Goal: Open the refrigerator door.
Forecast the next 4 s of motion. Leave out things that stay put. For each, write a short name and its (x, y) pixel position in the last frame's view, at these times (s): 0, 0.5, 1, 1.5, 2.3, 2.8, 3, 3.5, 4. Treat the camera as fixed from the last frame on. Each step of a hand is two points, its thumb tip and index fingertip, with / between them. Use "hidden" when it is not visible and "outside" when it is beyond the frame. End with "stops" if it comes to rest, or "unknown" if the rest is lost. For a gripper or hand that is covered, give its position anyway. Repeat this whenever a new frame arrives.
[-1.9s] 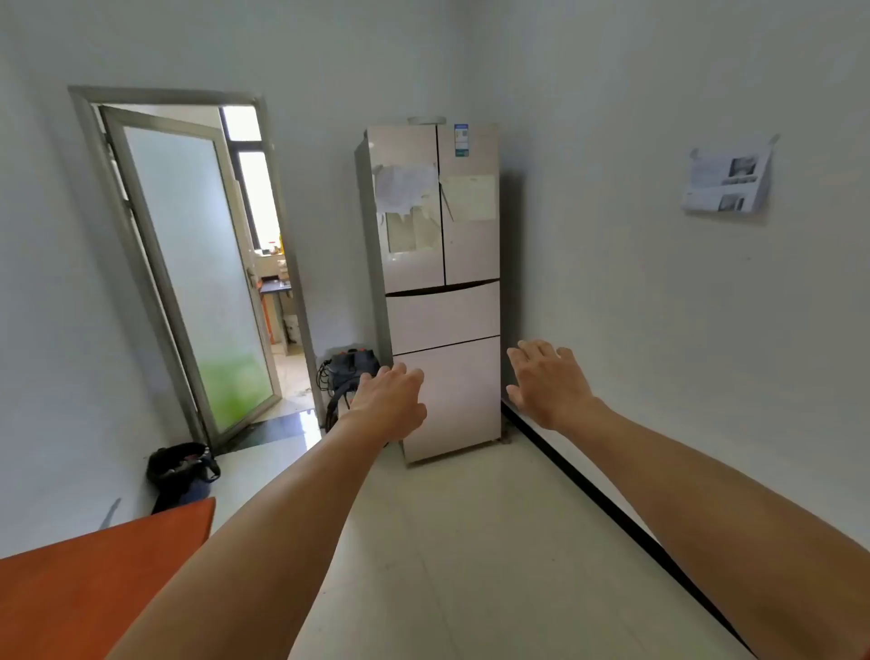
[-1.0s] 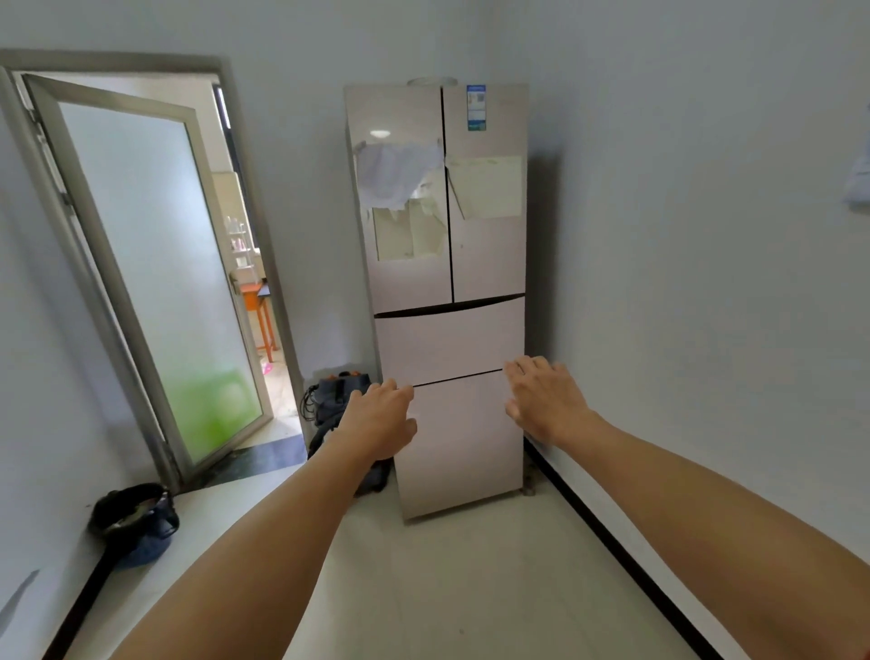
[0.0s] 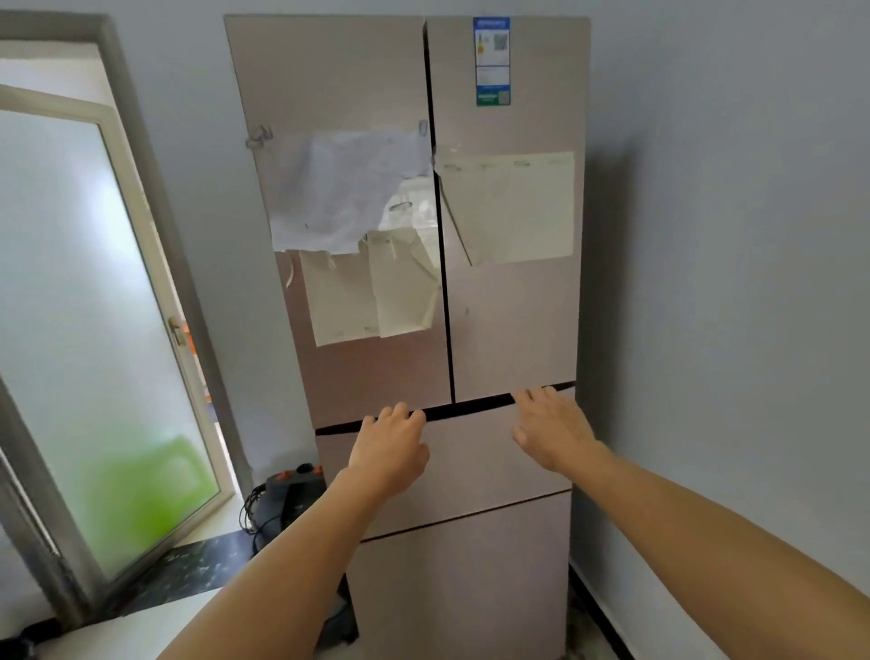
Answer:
right upper refrigerator door: (510, 211) (510, 211) (495, 258) (505, 259) (616, 236) (661, 218) (666, 222) (591, 251) (591, 251)
left upper refrigerator door with torn papers: (353, 225) (353, 225) (353, 225) (353, 225) (353, 225) (353, 225) (353, 225) (353, 225) (368, 248)
left hand: (423, 440)/(422, 418) (415, 384)/(424, 358) (412, 377)/(420, 351) (413, 384)/(422, 356) (587, 308)/(585, 303) (684, 284)/(669, 299) (689, 287)/(675, 299) (471, 335)/(461, 341) (439, 317)/(442, 306)
right hand: (514, 421)/(517, 400) (494, 373)/(496, 395) (501, 368)/(490, 389) (538, 384)/(517, 399) (644, 389)/(660, 376) (683, 379)/(697, 359) (684, 380)/(698, 360) (539, 401)/(535, 389) (451, 371)/(445, 372)

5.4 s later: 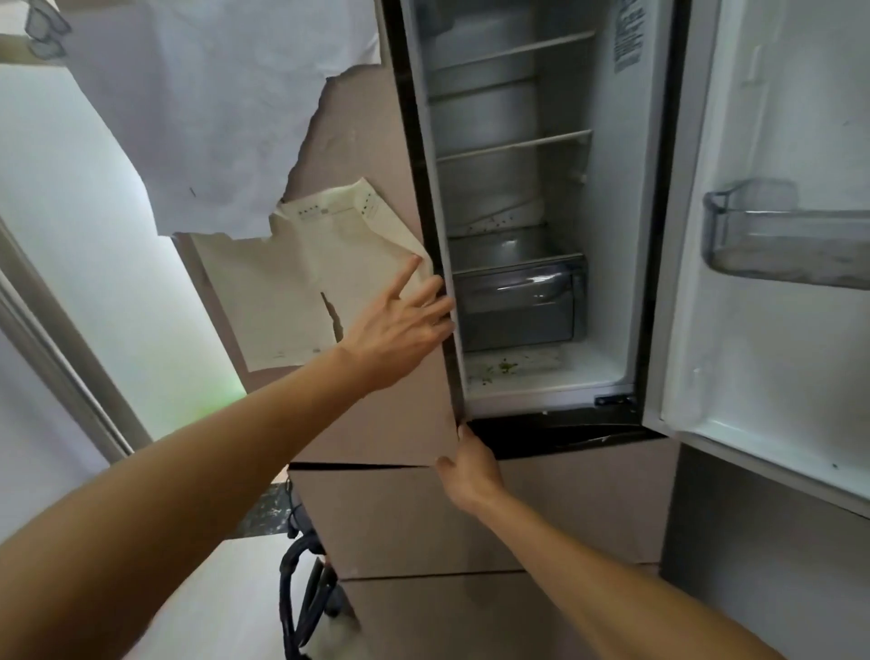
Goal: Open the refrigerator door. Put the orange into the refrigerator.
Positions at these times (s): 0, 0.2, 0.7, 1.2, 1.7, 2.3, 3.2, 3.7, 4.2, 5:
left upper refrigerator door with torn papers: (306, 225) (314, 234) (227, 258) (165, 249) (164, 248) (187, 319) stops
clear plastic refrigerator drawer: (517, 308) (517, 308) (517, 308) (517, 308) (517, 308) (517, 308) (458, 314) (456, 340) (447, 354) (399, 392)
left hand: (416, 338)/(443, 317) (388, 365)/(415, 348) (169, 482)/(171, 422) (21, 484)/outside outside (214, 451)/(231, 428) (417, 296)/(406, 278) (408, 312)/(399, 308) (385, 349)/(383, 317) outside
right hand: (442, 454)/(459, 419) (446, 480)/(453, 450) (358, 499)/(400, 447) (224, 534)/(255, 487) (168, 532)/(145, 507) (405, 436)/(426, 419) (512, 272)/(491, 280) (529, 290)/(504, 298) (520, 308)/(502, 324) outside

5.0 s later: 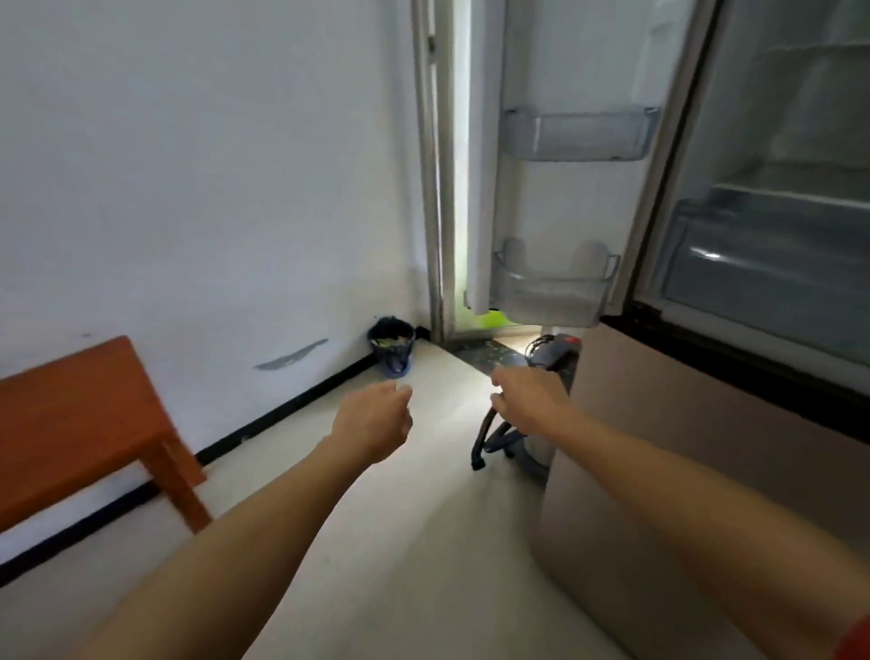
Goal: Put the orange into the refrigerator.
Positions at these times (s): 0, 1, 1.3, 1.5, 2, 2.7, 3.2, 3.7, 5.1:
orange: hidden outside outside outside outside outside outside outside (672, 280)
orange: hidden outside outside outside outside outside outside outside (862, 337)
left hand: (408, 405)/(401, 403) outside outside outside outside outside outside outside (680, 309)/(702, 260)
right hand: (494, 388)/(498, 379) outside outside outside outside outside outside outside (798, 345)/outside

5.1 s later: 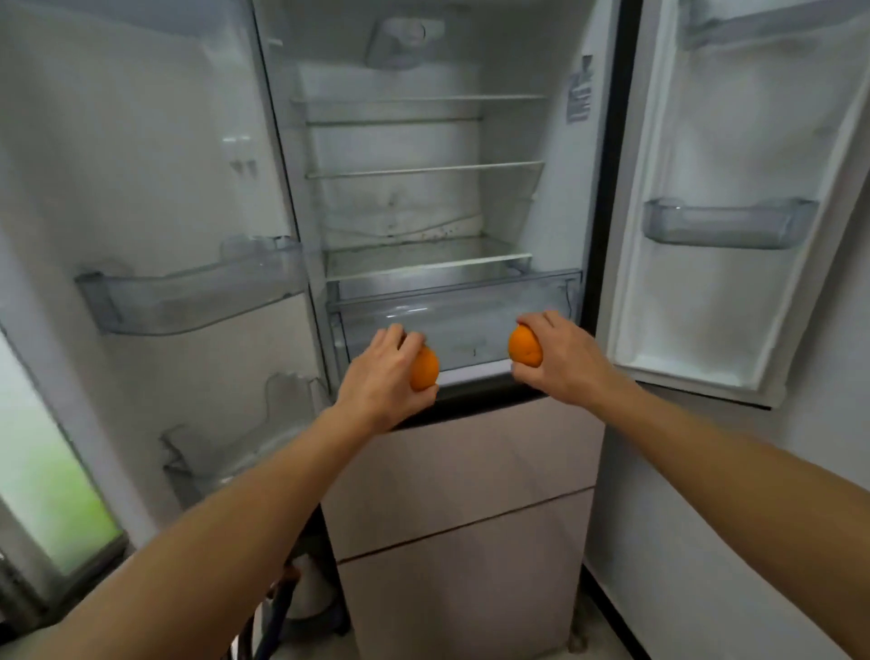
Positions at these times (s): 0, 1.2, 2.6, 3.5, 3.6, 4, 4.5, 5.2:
orange: (420, 367) (416, 318) stops
orange: (527, 346) (475, 304) stops
left hand: (437, 386)/(423, 341) (429, 317)/(418, 308) (310, 550)/(278, 545) unknown
right hand: (511, 369)/(518, 320) (468, 311)/(468, 301) (383, 436)/(362, 425) unknown

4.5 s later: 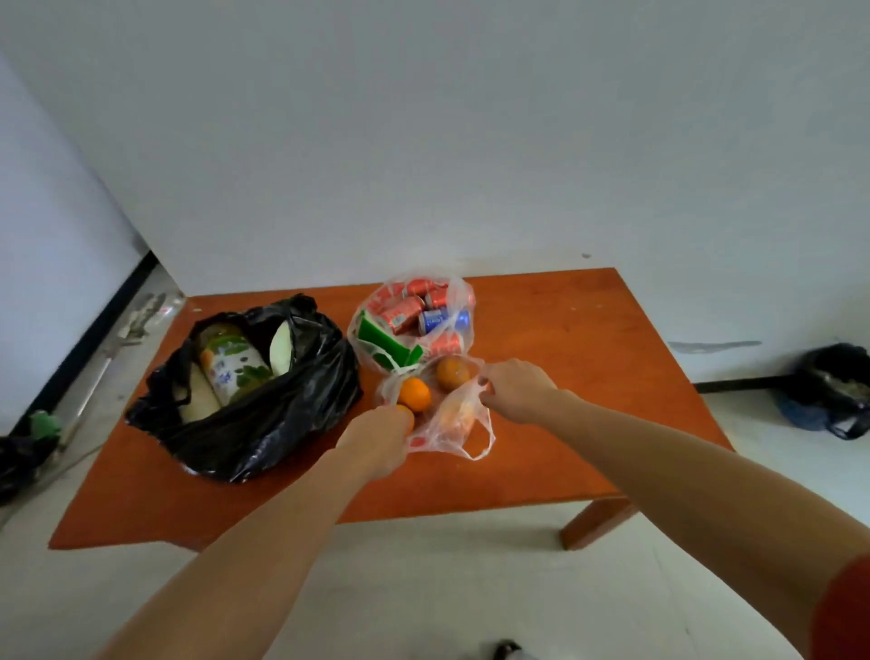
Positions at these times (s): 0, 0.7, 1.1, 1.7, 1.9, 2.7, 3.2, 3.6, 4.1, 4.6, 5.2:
small orange: (413, 395) (423, 400) (420, 374) (571, 403) (781, 500) hidden hidden hidden hidden hidden hidden
brownish orange: (454, 373) (452, 373) (462, 349) (675, 437) outside hidden hidden hidden hidden hidden hidden
left hand: (403, 432)/(401, 427) (422, 407)/(424, 379) (425, 383)/(424, 355) (574, 425)/(587, 382) (773, 533)/(792, 476) unknown
right hand: (482, 393)/(480, 381) (454, 388)/(447, 356) (448, 365)/(458, 335) (641, 457)/(678, 401) outside unknown

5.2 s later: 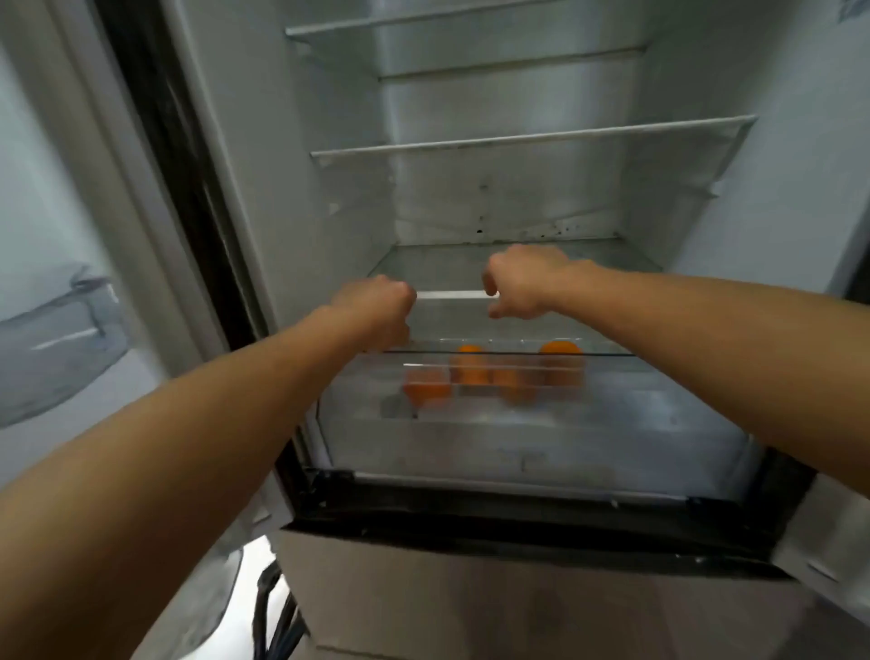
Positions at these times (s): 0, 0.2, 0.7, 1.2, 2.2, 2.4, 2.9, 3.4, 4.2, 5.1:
left hand: (399, 327)/(399, 315) (349, 339)/(342, 326) outside unknown
right hand: (488, 312)/(495, 293) (439, 314)/(441, 293) outside unknown

